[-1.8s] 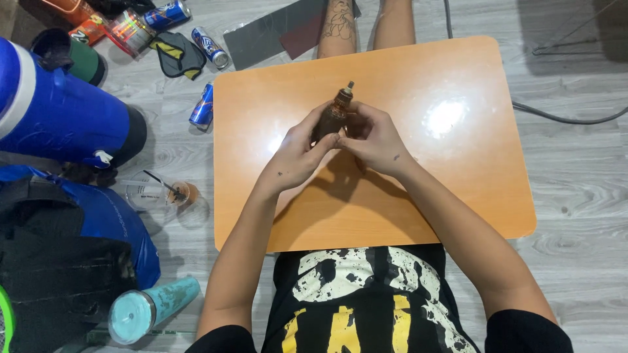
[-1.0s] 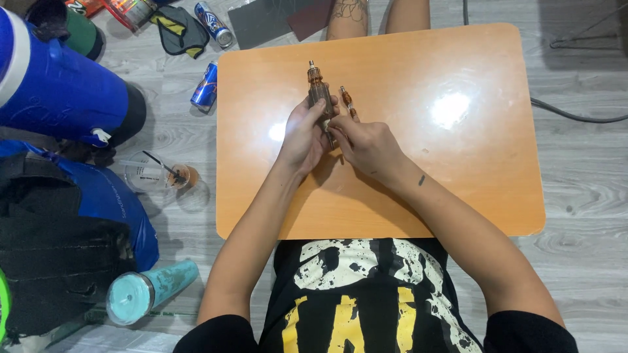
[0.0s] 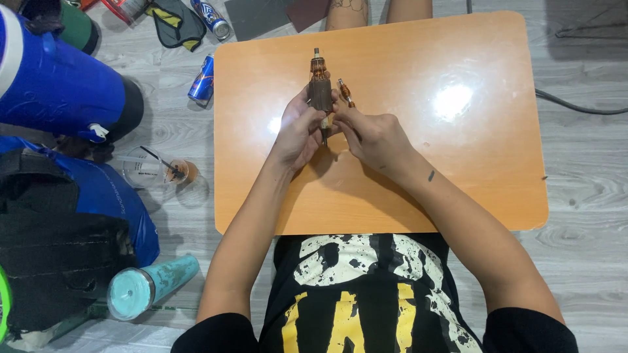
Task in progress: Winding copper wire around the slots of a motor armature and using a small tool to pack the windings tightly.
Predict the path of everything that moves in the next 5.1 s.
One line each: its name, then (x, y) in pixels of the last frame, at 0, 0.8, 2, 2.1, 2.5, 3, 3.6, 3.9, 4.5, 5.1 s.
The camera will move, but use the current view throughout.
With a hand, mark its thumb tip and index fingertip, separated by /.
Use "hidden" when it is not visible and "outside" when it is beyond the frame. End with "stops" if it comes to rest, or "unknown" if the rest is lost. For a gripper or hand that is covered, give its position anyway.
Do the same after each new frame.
copper-wound motor armature: (320, 94) (323, 98) (323, 98) (323, 98) (325, 100) (326, 100) (324, 102) (326, 100) (331, 99) (332, 101)
amber and silver pen-like tool: (347, 96) (346, 93) (342, 94) (342, 93) (342, 94) (345, 104) (346, 110) (344, 106) hidden hidden
left hand: (324, 115)/(327, 82) (319, 118)/(334, 77) (327, 98)/(334, 93) (326, 98)/(331, 91) (323, 97)/(332, 92) (322, 96)/(333, 91) (319, 96)/(332, 88) (317, 94)/(332, 87) (318, 93)/(335, 94) (318, 88)/(339, 92)

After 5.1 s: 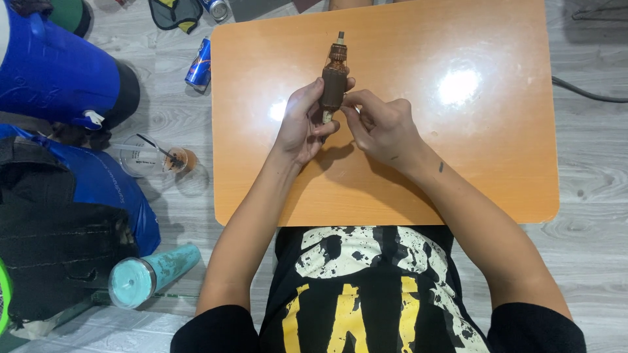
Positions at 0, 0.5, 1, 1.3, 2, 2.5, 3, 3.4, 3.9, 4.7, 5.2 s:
copper-wound motor armature: (334, 87) (328, 87) (328, 86) (326, 85) (327, 90) (330, 88) (328, 87) (327, 87) (326, 87) (327, 84) (325, 76)
amber and silver pen-like tool: hidden hidden hidden hidden hidden hidden (347, 110) (346, 112) (346, 117) (350, 119) (352, 122)
left hand: (319, 74)/(341, 78) (315, 75)/(340, 68) (312, 75)/(336, 76) (309, 72)/(336, 70) (309, 72)/(334, 78) (312, 68)/(340, 76) (317, 71)/(337, 79) (311, 66)/(336, 72) (308, 69)/(338, 65) (322, 110)/(338, 67) (322, 95)/(334, 57)
right hand: (351, 106)/(341, 105) (350, 106)/(340, 104) (351, 105)/(345, 105) (350, 106)/(342, 105) (351, 110)/(343, 108) (352, 106)/(346, 105) (352, 104)/(348, 102) (352, 104)/(348, 103) (352, 105)/(354, 104) (360, 96)/(363, 94) (360, 98)/(363, 96)

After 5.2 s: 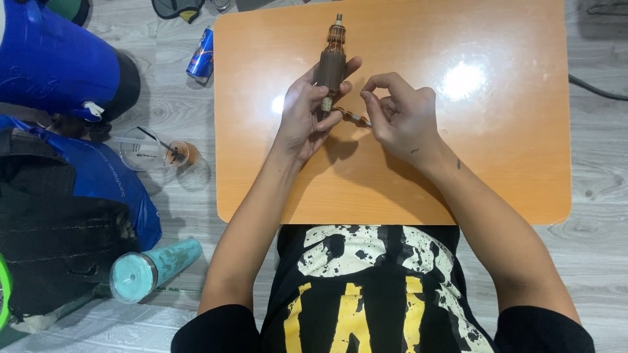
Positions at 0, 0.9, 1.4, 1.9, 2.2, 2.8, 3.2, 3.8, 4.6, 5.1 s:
amber and silver pen-like tool: (357, 119) (352, 119) (350, 120) (352, 121) (351, 120) (348, 120) (348, 123) (349, 126) (350, 131) (352, 131)
left hand: (328, 91)/(340, 51) (313, 86)/(345, 56) (314, 87)/(341, 56) (313, 86)/(343, 57) (314, 83)/(346, 51) (317, 68)/(342, 62) (312, 66)/(340, 73) (309, 63)/(338, 65) (309, 62)/(339, 69) (308, 61)/(339, 56)
right hand: (367, 94)/(370, 92) (359, 106)/(361, 102) (360, 108)/(360, 102) (361, 105)/(361, 101) (358, 107)/(358, 101) (355, 109)/(355, 105) (355, 109)/(355, 105) (356, 109)/(356, 105) (360, 101)/(360, 97) (362, 98)/(363, 94)

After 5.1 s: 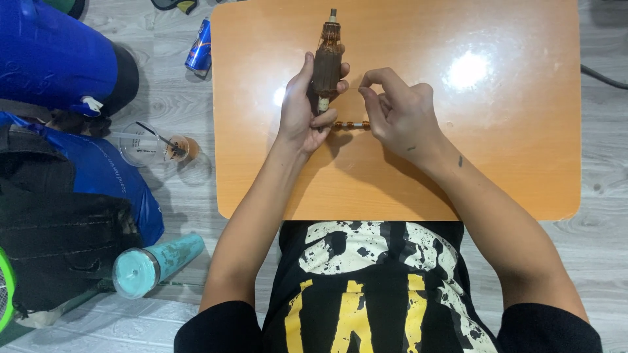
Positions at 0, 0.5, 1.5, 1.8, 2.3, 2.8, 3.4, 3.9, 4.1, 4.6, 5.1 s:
amber and silver pen-like tool: (353, 126) (354, 128) (350, 132) (349, 134) (349, 136) (346, 139) (344, 141) (344, 144) stops
left hand: (307, 54)/(339, 48) (312, 55)/(338, 50) (300, 53)/(331, 51) (299, 53)/(332, 51) (300, 52)/(337, 54) (297, 51)/(337, 51) (290, 50)/(330, 51) (299, 54)/(331, 51) (300, 54)/(331, 52) (304, 55)/(331, 52) (300, 52)/(326, 60)

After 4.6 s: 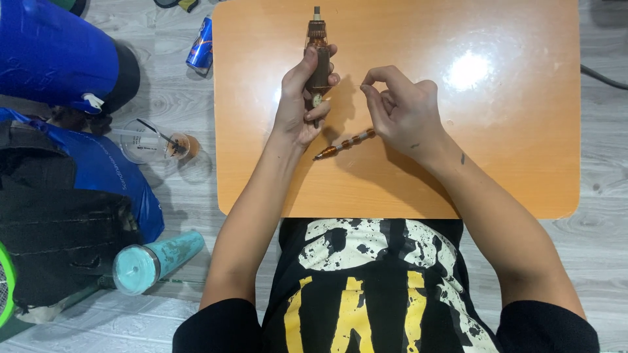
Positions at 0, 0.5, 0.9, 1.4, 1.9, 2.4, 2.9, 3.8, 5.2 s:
copper-wound motor armature: (318, 66) (318, 65) (320, 64) (317, 64) (318, 63) (318, 65) (321, 63) (326, 64) (314, 52)
amber and silver pen-like tool: (348, 143) (349, 144) (351, 145) (352, 149) (353, 150) (356, 151) (359, 153) (364, 158) (371, 157)
left hand: (306, 51)/(334, 49) (302, 48)/(328, 57) (300, 48)/(327, 51) (295, 46)/(330, 47) (295, 48)/(335, 45) (305, 51)/(338, 49) (298, 48)/(329, 55) (306, 46)/(338, 41) (304, 77)/(322, 32)
right hand: (365, 88)/(367, 86) (368, 86)/(368, 86) (366, 89)/(368, 87) (365, 88)/(367, 87) (366, 86)/(369, 84) (366, 86)/(369, 85) (367, 86)/(370, 85) (376, 79)/(377, 76) (378, 78)/(381, 78)

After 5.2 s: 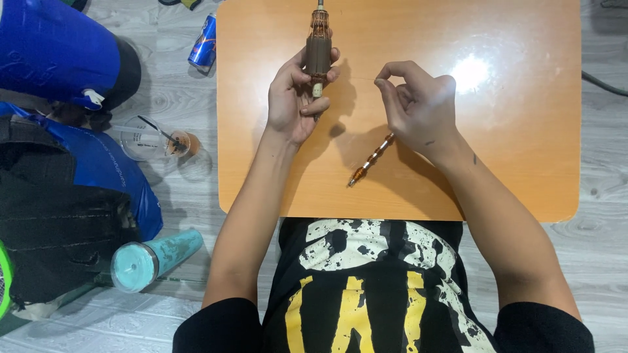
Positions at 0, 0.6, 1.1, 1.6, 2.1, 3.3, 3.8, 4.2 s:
thin copper wire: (357, 79) (362, 67) (365, 64) (361, 70) (355, 71) (355, 73) (359, 66) (359, 64)
left hand: (307, 78)/(326, 34) (312, 77)/(321, 33) (315, 78)/(319, 29) (303, 76)/(323, 35) (306, 52)/(318, 28) (302, 41)/(327, 40) (306, 43)/(325, 38) (298, 43)/(325, 37)
right hand: (381, 81)/(385, 81) (393, 69)/(394, 70) (397, 63)/(398, 65) (392, 69)/(393, 70) (386, 75)/(384, 74) (380, 77)/(381, 78) (387, 70)/(386, 70) (391, 65)/(390, 69)

